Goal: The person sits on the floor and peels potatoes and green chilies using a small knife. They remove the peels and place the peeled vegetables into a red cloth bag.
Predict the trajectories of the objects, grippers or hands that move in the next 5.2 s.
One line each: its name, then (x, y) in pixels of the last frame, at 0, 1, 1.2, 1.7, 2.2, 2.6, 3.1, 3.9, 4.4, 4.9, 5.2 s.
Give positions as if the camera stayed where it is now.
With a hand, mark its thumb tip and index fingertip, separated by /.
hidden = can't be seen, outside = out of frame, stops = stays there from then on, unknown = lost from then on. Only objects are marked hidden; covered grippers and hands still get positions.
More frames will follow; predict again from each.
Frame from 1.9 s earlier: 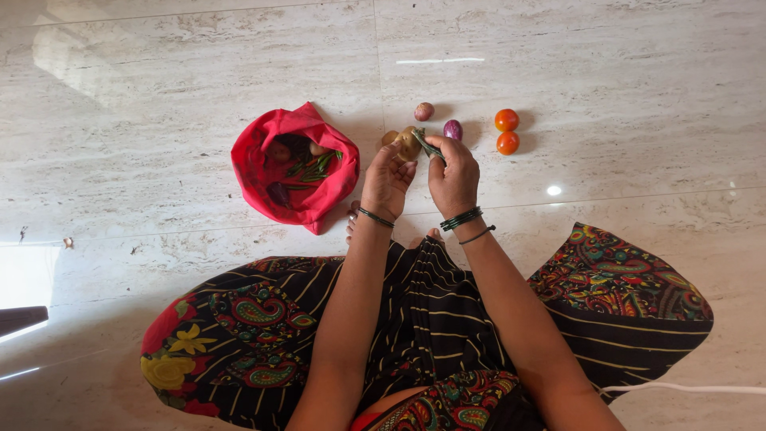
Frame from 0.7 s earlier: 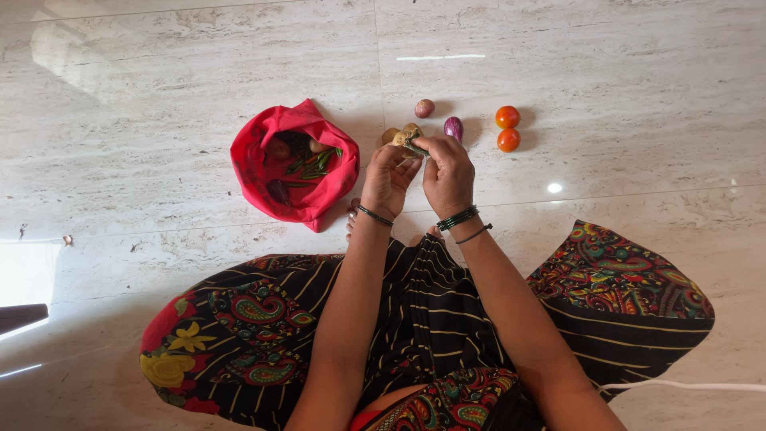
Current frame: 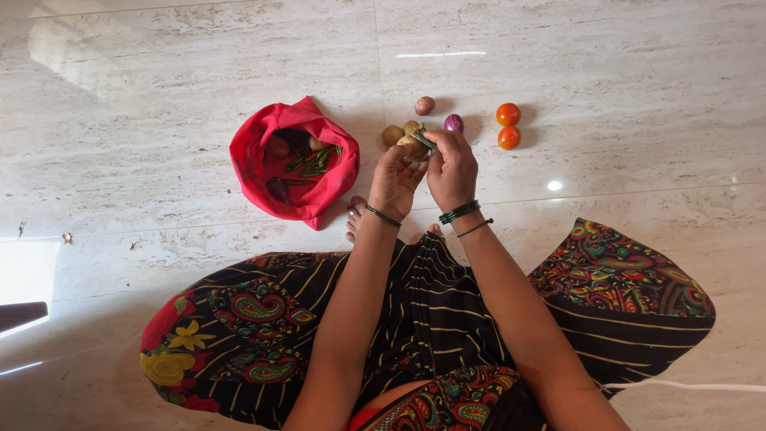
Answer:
brown potato: (412, 147) (394, 157) (378, 151) (377, 154) (372, 154) (383, 155) (384, 157) (390, 167) (394, 167) (386, 165) (387, 160)
small dark-handled peeling knife: (425, 140) (390, 146) (379, 148) (383, 146) (378, 152) (383, 148) (382, 151) (388, 142) (394, 142) (387, 147) hidden
left hand: (403, 146)/(411, 142) (365, 141)/(399, 135) (353, 144)/(382, 134) (354, 142)/(378, 133) (352, 144)/(374, 135) (355, 143)/(388, 132) (350, 143)/(386, 136) (354, 143)/(393, 143) (370, 142)/(393, 149) (372, 146)/(387, 145) (367, 149)/(380, 142)
right hand: (440, 151)/(427, 133) (411, 161)/(391, 145) (403, 168)/(380, 156) (408, 165)/(382, 153) (399, 171)/(376, 163) (405, 166)/(382, 156) (403, 168)/(384, 162) (401, 170)/(388, 145) (408, 170)/(393, 143) (405, 176)/(388, 149) (411, 174)/(395, 145)

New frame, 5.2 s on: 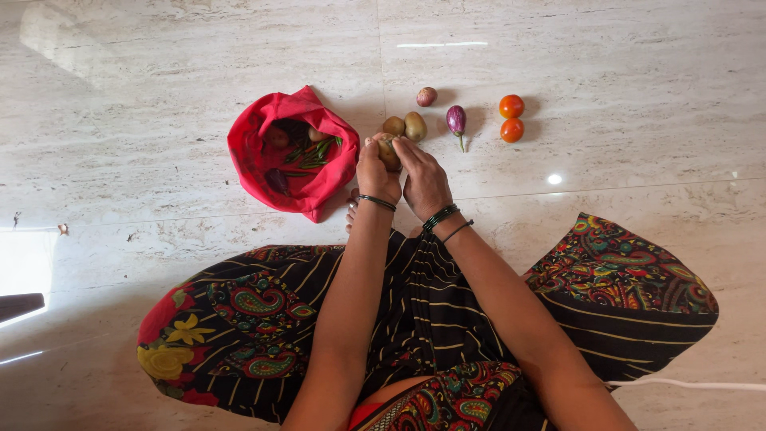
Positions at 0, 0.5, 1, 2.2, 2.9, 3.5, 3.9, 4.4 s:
brown potato: (388, 153) (391, 152) (394, 151) (381, 159) (404, 164) (394, 158) (392, 161) (404, 152)
small dark-handled peeling knife: hidden hidden hidden (383, 150) (412, 180) (397, 145) (391, 144) (405, 107)
left hand: (368, 142)/(381, 135) (374, 135)/(385, 135) (375, 136)/(383, 134) (370, 142)/(370, 128) (392, 130)/(361, 112) (355, 149)/(355, 144) (342, 153)/(341, 149) (328, 182)/(324, 173)
right hand: (413, 167)/(396, 138) (411, 167)/(399, 135) (414, 162)/(403, 130) (407, 170)/(390, 142) (405, 156)/(397, 155) (405, 168)/(392, 155) (401, 167)/(386, 150) (405, 139)/(403, 114)

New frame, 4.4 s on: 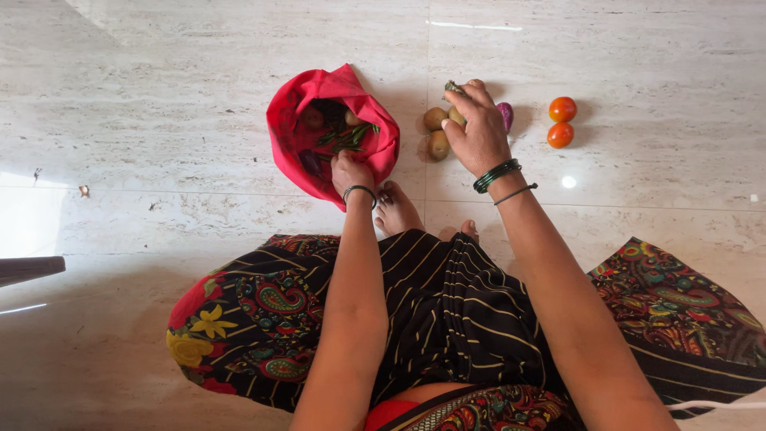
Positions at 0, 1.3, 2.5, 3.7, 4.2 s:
small dark-handled peeling knife: (454, 89) (492, 150) (452, 146) (467, 136) (467, 134)
green chili: hidden (305, 59) hidden (467, 147) (466, 145)
left hand: (351, 160)/(349, 151) (303, 66)/(305, 56) (452, 155)/(447, 131) (469, 155)/(467, 131) (468, 154)/(464, 123)
right hand: (449, 125)/(449, 96) (490, 181)/(486, 156) (469, 153)/(457, 142) (484, 140)/(472, 129) (485, 141)/(473, 130)

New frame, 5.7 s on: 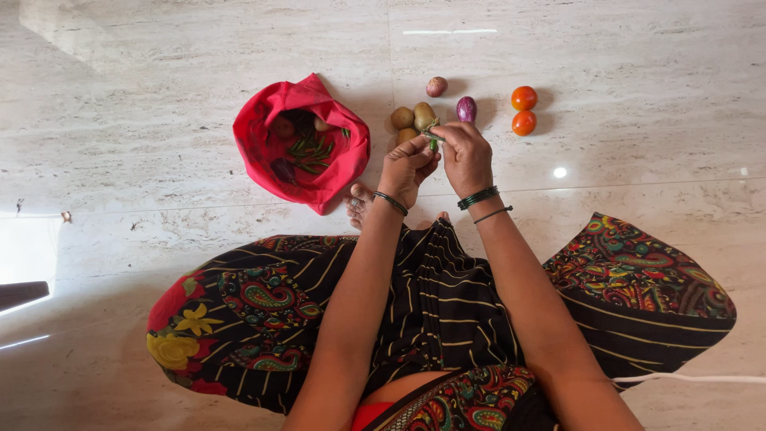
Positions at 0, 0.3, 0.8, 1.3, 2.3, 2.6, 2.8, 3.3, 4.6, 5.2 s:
small dark-handled peeling knife: (432, 131) (419, 151) (415, 151) (419, 149) (430, 136) (427, 135) (437, 130) (436, 129) (449, 128) (436, 130)
green chili: (432, 142) (424, 136) (419, 135) (422, 137) (429, 143) (427, 143) (435, 141) (433, 140) (427, 132) (433, 138)
right hand: (448, 140)/(435, 128) (433, 151)/(420, 143) (428, 151)/(417, 144) (434, 149)/(421, 142) (441, 140)/(431, 129) (441, 142)/(431, 130) (448, 135)/(440, 124) (447, 135)/(439, 124) (448, 132)/(448, 116) (448, 135)/(435, 123)

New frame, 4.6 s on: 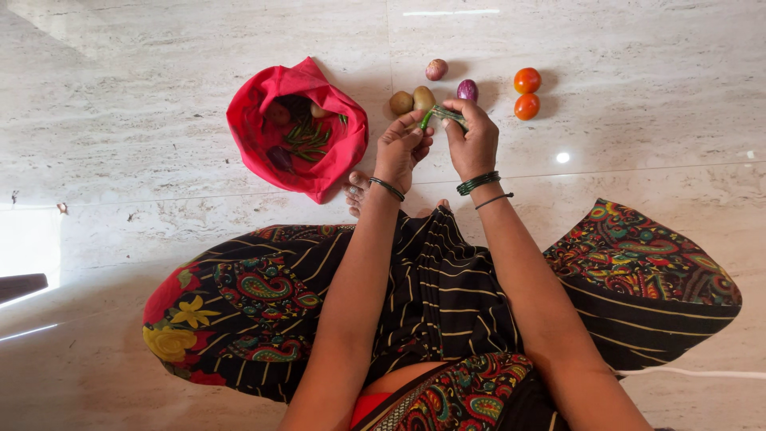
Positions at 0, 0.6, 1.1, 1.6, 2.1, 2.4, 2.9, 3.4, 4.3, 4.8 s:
small dark-handled peeling knife: (449, 115) (435, 117) (437, 115) (431, 124) (425, 132) (441, 114) (426, 130) (436, 117) (426, 130) (446, 107)
left hand: (420, 131)/(421, 114) (428, 133)/(430, 123) (428, 136)/(430, 121) (427, 138)/(418, 115) (420, 136)/(410, 112) (433, 140)/(425, 115) (423, 134)/(414, 109) (431, 135)/(424, 110) (423, 132)/(415, 109) (437, 134)/(434, 113)
right hand: (447, 119)/(448, 102) (447, 122)/(434, 110) (448, 119)/(441, 106) (441, 123)/(435, 117) (436, 134)/(426, 126) (456, 116)/(446, 107) (438, 131)/(429, 123) (447, 120)/(439, 112) (441, 131)/(428, 123) (460, 112)/(452, 101)

